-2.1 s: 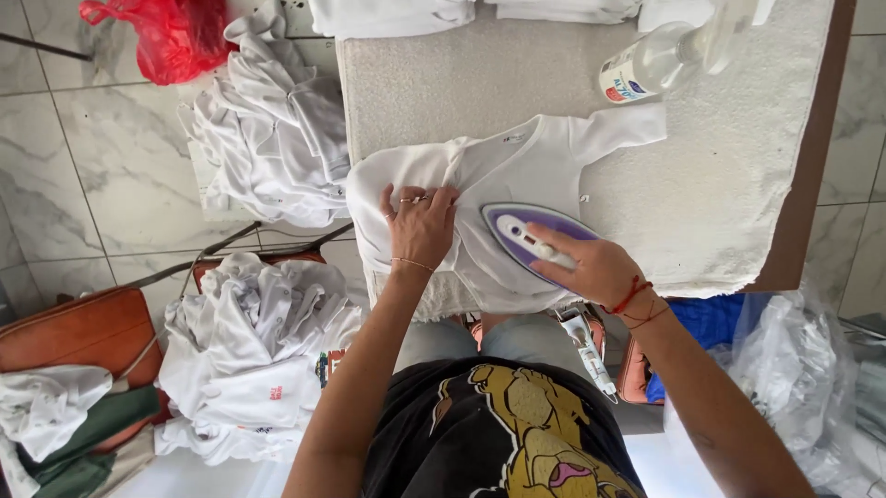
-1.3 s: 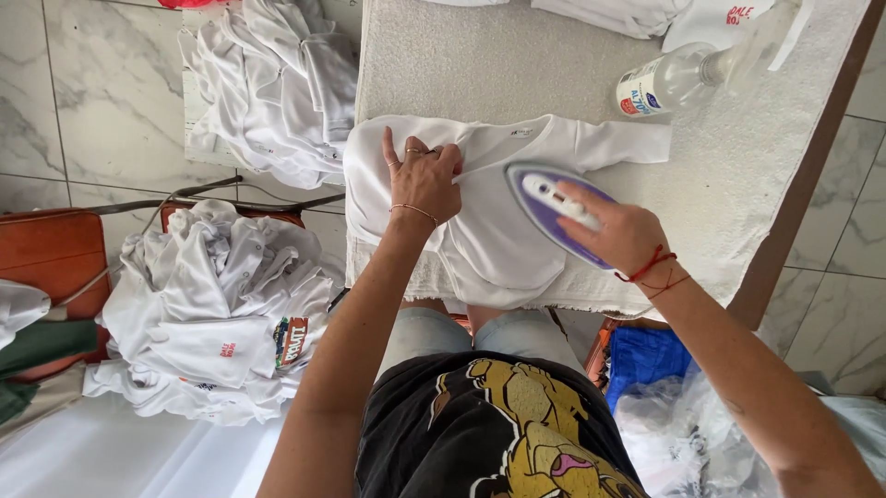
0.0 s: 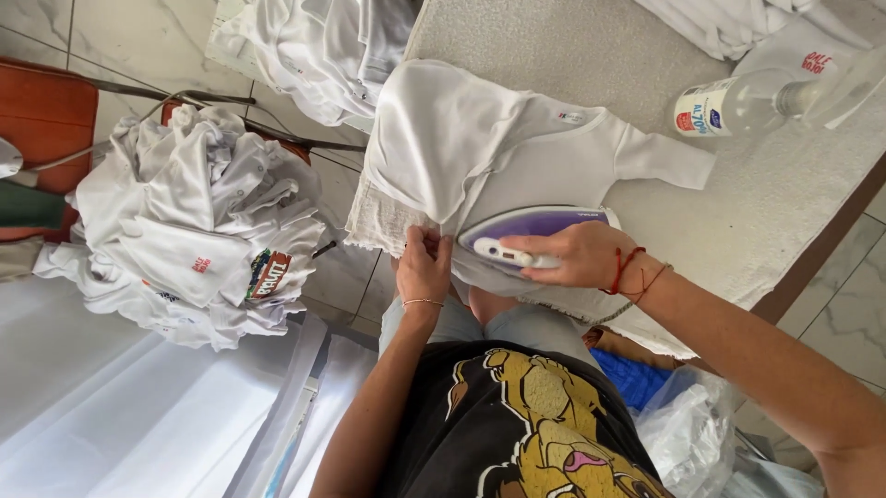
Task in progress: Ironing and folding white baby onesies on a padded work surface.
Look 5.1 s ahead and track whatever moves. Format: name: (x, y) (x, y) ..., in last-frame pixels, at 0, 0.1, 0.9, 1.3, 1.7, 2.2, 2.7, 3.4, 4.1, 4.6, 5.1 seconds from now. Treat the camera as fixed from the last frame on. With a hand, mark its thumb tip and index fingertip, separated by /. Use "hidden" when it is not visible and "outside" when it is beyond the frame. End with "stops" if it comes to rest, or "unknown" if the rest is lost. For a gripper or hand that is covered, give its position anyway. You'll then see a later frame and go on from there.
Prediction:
purple and white iron: (533, 243) (533, 246) (652, 273) (723, 222) (706, 189) (756, 219) (788, 240) stops
white baby onesie: (491, 180) (491, 181) (509, 181) (501, 180) (505, 176) (508, 177) (502, 179) (582, 91) (825, 147) (534, 118) (522, 120)
left hand: (449, 239)/(435, 242) (447, 240)/(434, 241) (467, 233)/(460, 225) (627, 135)/(617, 107) (612, 129)/(588, 122) (600, 130)/(600, 106) (394, 99)/(378, 92) (572, 176)/(619, 138) outside (451, 159)/(458, 173) (542, 262)/(546, 264)
right hand: (528, 271)/(502, 243) (529, 273)/(499, 246) (650, 303)/(642, 265) (722, 221)/(744, 194) (685, 193)/(701, 160) (759, 212)/(782, 191) (668, 174)/(677, 151) (609, 202)/(574, 102) outside (559, 281)/(553, 279) (797, 45)/(874, 2)

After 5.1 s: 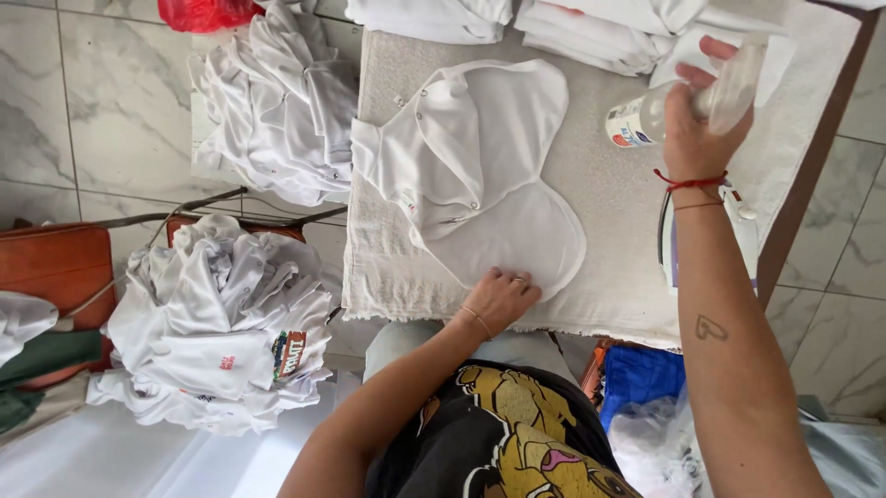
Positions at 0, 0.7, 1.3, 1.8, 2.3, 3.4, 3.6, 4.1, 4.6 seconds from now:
purple and white iron: (741, 238) (741, 238) (741, 238) (698, 235) (528, 241) (529, 299) (562, 288) (573, 280) (586, 250)
clear spray bottle: (658, 115) (590, 342) (662, 162) (657, 138) stops
left hand: (526, 294)/(529, 295) (441, 325)/(439, 318) (407, 256)/(397, 248) (432, 240)/(412, 230) (424, 242)/(412, 244) (400, 244)/(389, 247) (401, 250)/(392, 250) (528, 175)/(533, 176) (548, 161)/(545, 155)
right hand: (676, 80)/(722, 40) (581, 357)/(573, 331) (669, 153)/(707, 114) (709, 236)/(739, 228) (519, 259)/(553, 248) (527, 326)/(559, 312) (555, 297)/(585, 300) (565, 283)/(574, 296) (570, 251)/(584, 265)

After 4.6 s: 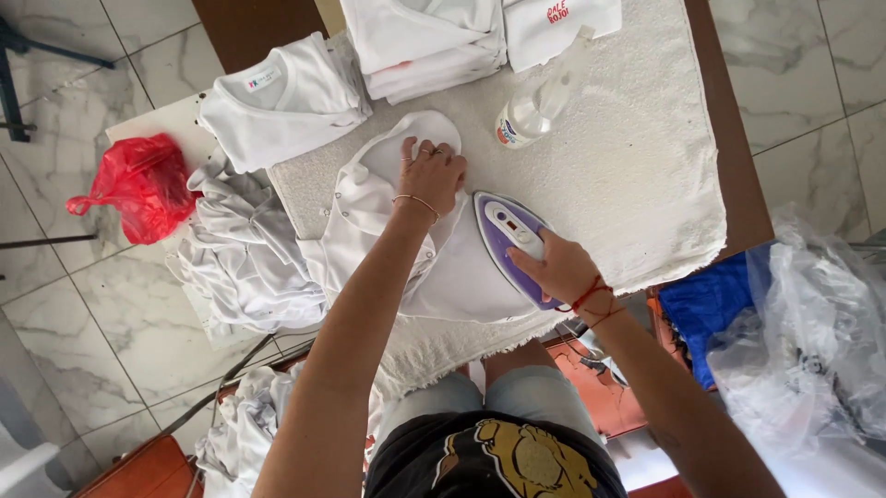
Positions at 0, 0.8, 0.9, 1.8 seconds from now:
purple and white iron: (515, 245) (523, 237) (547, 250) (497, 233)
left hand: (460, 182)/(454, 179) (444, 188)/(438, 187) stops
right hand: (503, 254)/(532, 254) (512, 246)/(546, 244) (541, 249)/(571, 251) (496, 217)/(493, 247)

